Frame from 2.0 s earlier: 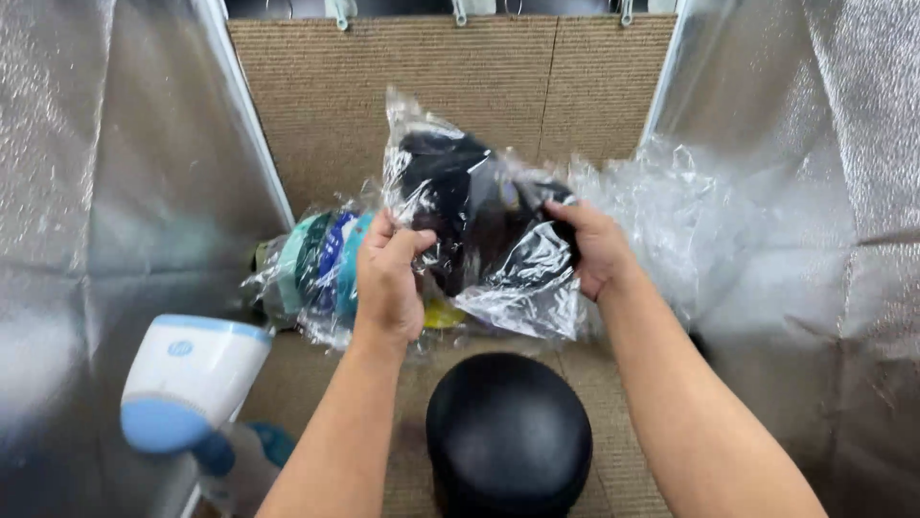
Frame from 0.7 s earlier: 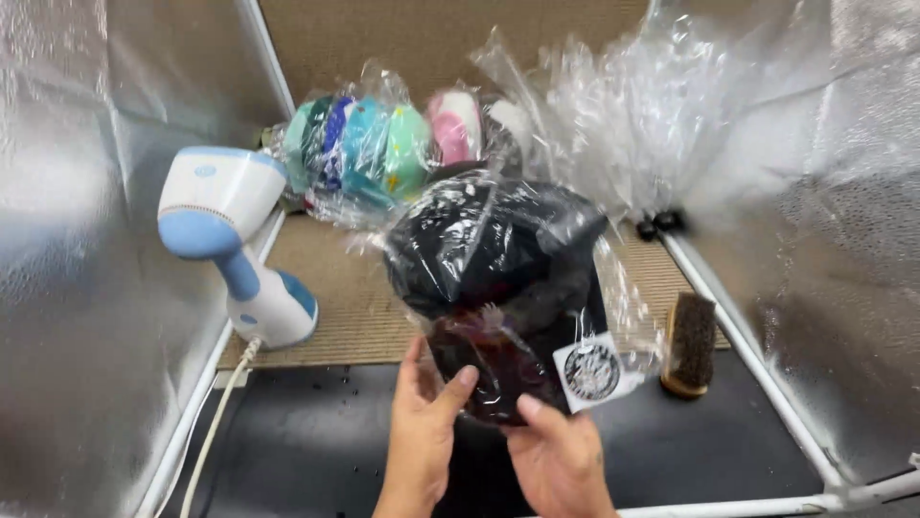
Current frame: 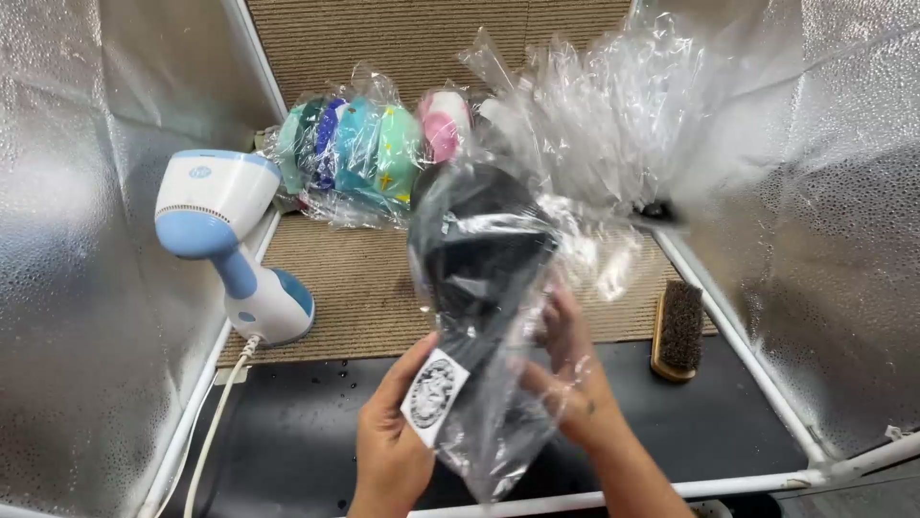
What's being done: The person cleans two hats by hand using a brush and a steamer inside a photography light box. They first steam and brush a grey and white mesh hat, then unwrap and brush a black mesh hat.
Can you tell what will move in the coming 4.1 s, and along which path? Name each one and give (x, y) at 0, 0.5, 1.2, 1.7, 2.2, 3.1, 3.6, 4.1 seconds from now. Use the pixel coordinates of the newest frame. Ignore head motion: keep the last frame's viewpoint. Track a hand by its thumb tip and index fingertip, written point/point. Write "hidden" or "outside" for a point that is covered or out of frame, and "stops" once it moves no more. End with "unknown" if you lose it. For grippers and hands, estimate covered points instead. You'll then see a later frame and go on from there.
black mesh cap with eagle patch: (482, 295) (522, 337) (459, 300) (383, 350) (363, 383) (400, 392) (411, 388) (411, 386)
clear plastic bag with logo sticker: (496, 317) (529, 352) (494, 301) (461, 347) (453, 377) (479, 407) (481, 390) (474, 384)
left hand: (450, 392)/(438, 338) (455, 423)/(452, 350) (332, 266)/(315, 272) (254, 298)/(254, 320) (249, 324)/(245, 349) (285, 324)/(285, 343) (300, 338)/(308, 354) (307, 342)/(313, 358)
right hand: (513, 376)/(533, 292) (593, 329)/(550, 291) (682, 254)/(660, 238) (621, 318)/(642, 274) (656, 307)/(665, 307) (589, 369)/(559, 356) (542, 354)/(521, 337) (549, 321)/(511, 327)

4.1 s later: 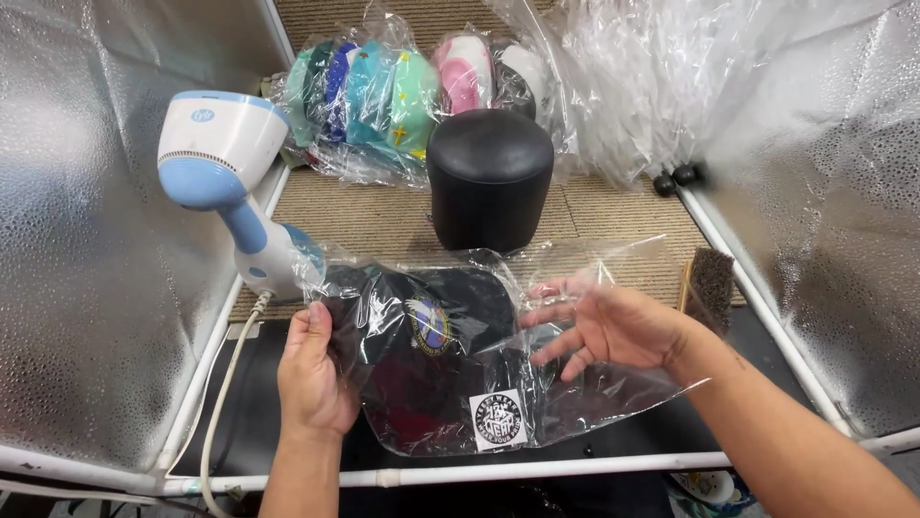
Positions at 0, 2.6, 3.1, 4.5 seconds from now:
black mesh cap with eagle patch: (424, 353) (625, 196) (522, 281) (530, 284)
clear plastic bag with logo sticker: (489, 353) (465, 363) (482, 374) (482, 374)
left hand: (318, 304)/(324, 321) (302, 346)/(298, 366) (340, 345)/(301, 325) (465, 269)/(490, 260)
right hand: (572, 290)/(529, 295) (763, 95)/(776, 74) (612, 264)/(616, 231) (548, 275)/(551, 276)

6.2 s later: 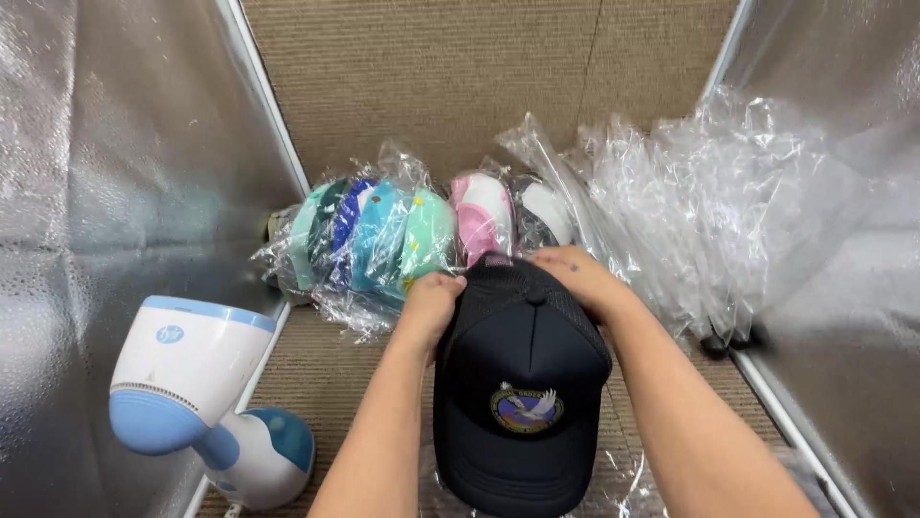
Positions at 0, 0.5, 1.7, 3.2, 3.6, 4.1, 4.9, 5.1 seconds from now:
black mesh cap with eagle patch: (520, 381) (521, 395) (521, 408) (518, 415) stops
left hand: (463, 284)/(463, 292) (459, 294)/(456, 298) (453, 420)/(441, 416) (450, 433)/(442, 447) (448, 442)/(440, 453) (446, 449)/(438, 455) (427, 392)/(404, 370) (480, 316)/(462, 299)
right hand: (523, 267)/(516, 279) (523, 274)/(515, 280) (542, 283)/(528, 289) (581, 345)/(591, 340) (555, 302)/(550, 293) (600, 339)/(586, 323) (599, 365)/(594, 312) (540, 324)/(544, 290)

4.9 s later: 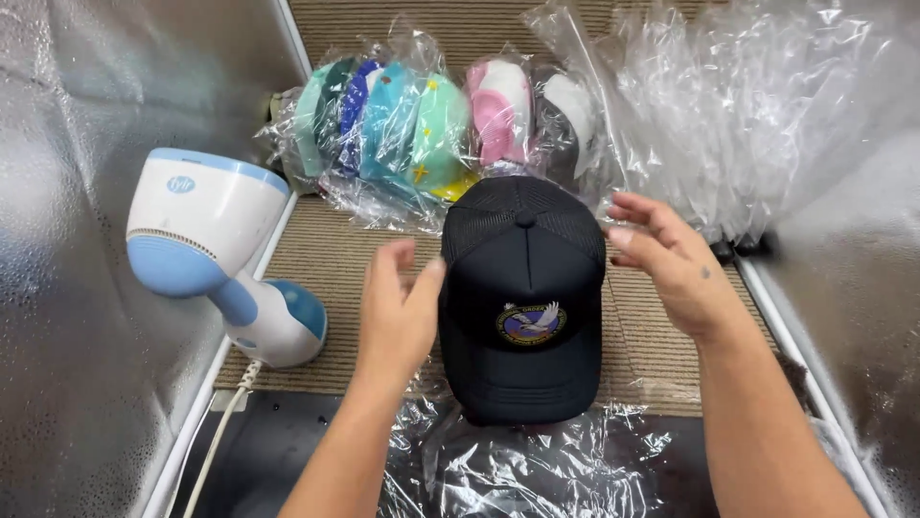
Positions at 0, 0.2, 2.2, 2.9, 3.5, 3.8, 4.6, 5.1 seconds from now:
black mesh cap with eagle patch: (523, 299) (521, 299) (503, 256) stops
clear plastic bag with logo sticker: (532, 460) (532, 460) outside outside outside outside hidden outside
left hand: (439, 264)/(415, 247) (495, 194)/(476, 184) unknown
right hand: (611, 245)/(611, 197) (556, 205)/(561, 176) outside outside outside outside/(609, 479) outside/(856, 369) outside

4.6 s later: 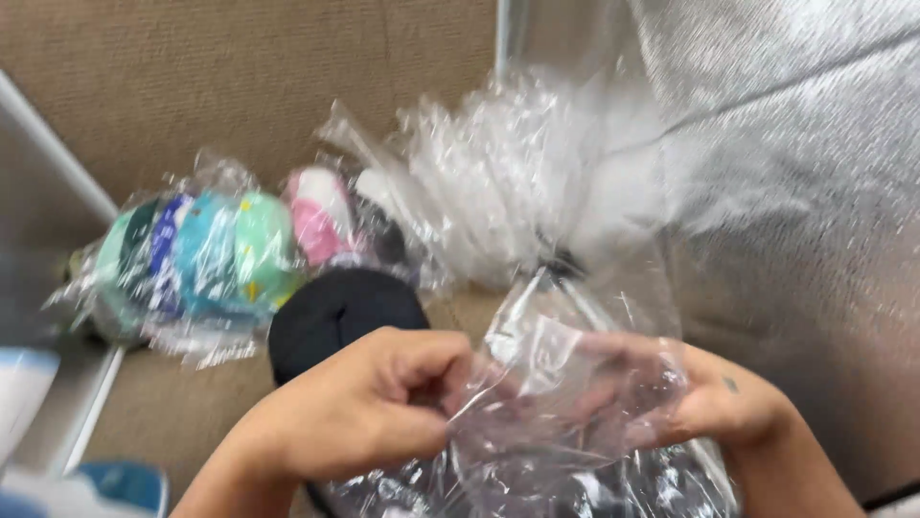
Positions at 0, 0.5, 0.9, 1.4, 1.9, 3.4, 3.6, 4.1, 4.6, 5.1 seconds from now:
black mesh cap with eagle patch: (345, 324) (345, 324) (345, 324) (345, 324) (345, 324) (388, 444) (403, 431) (405, 421) (395, 441) (386, 445)
clear plastic bag with logo sticker: (575, 417) (733, 186) (593, 150) hidden hidden hidden hidden hidden hidden hidden
wooden bristle brush: (605, 388) (605, 388) (605, 388) (605, 388) (605, 388) (605, 388) (605, 388) (605, 388) (605, 388) (561, 378)
bunch of empty clear plastic bags: (482, 180) (482, 180) (465, 193) (461, 206) (452, 207) (429, 251) stops
left hand: (431, 429)/(431, 413) (569, 176)/(580, 155) (481, 200)/(478, 170) (419, 167)/(358, 141) (478, 189)/(462, 139) (293, 512)/(276, 483) (311, 496)/(299, 469) (317, 488)/(319, 478) outside/(297, 494) outside/(286, 470)
right hand: (651, 444)/(578, 349) (757, 198)/(729, 122) (570, 103)/(555, 86) (502, 82)/(523, 114) (478, 121)/(494, 147) (440, 401)/(432, 379) (454, 403)/(447, 369) (469, 408)/(460, 372) (557, 375)/(587, 332) (574, 378)/(589, 376)

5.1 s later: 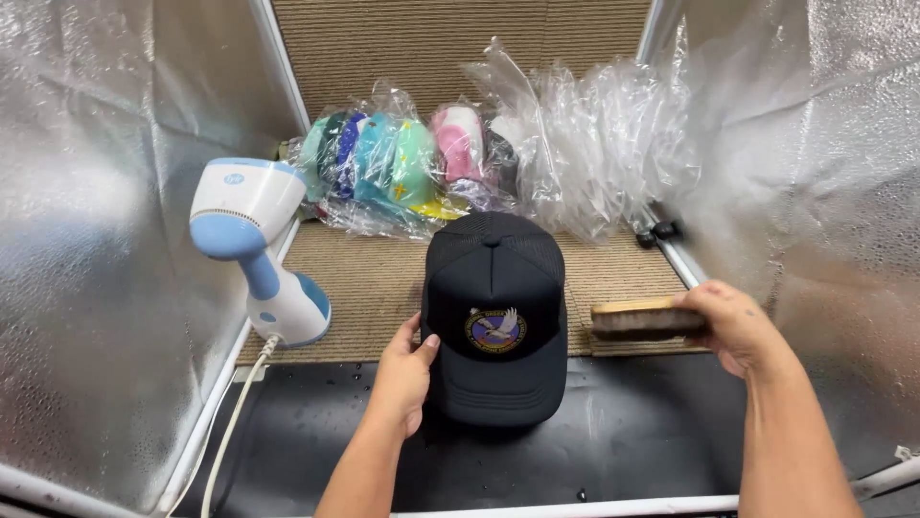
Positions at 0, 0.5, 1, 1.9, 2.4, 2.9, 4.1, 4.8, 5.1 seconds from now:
black mesh cap with eagle patch: (496, 317) (499, 321) (500, 325) (515, 352) (511, 373) (513, 358) stops
wooden bristle brush: (650, 318) (555, 254) (505, 217) (594, 237) (484, 257) (544, 221) hidden hidden (550, 211)
left hand: (433, 333)/(425, 307) (437, 345)/(423, 314) (438, 348)/(422, 318) (529, 360)/(502, 307) (569, 355)/(536, 323) (571, 359)/(536, 326) stops
right hand: (670, 302)/(685, 304) (581, 287)/(571, 251) (521, 232)/(513, 210) (597, 249)/(593, 224) (508, 266)/(493, 241) (547, 225)/(541, 216) (559, 267)/(548, 270) (546, 257)/(536, 259) (560, 213)/(548, 198)

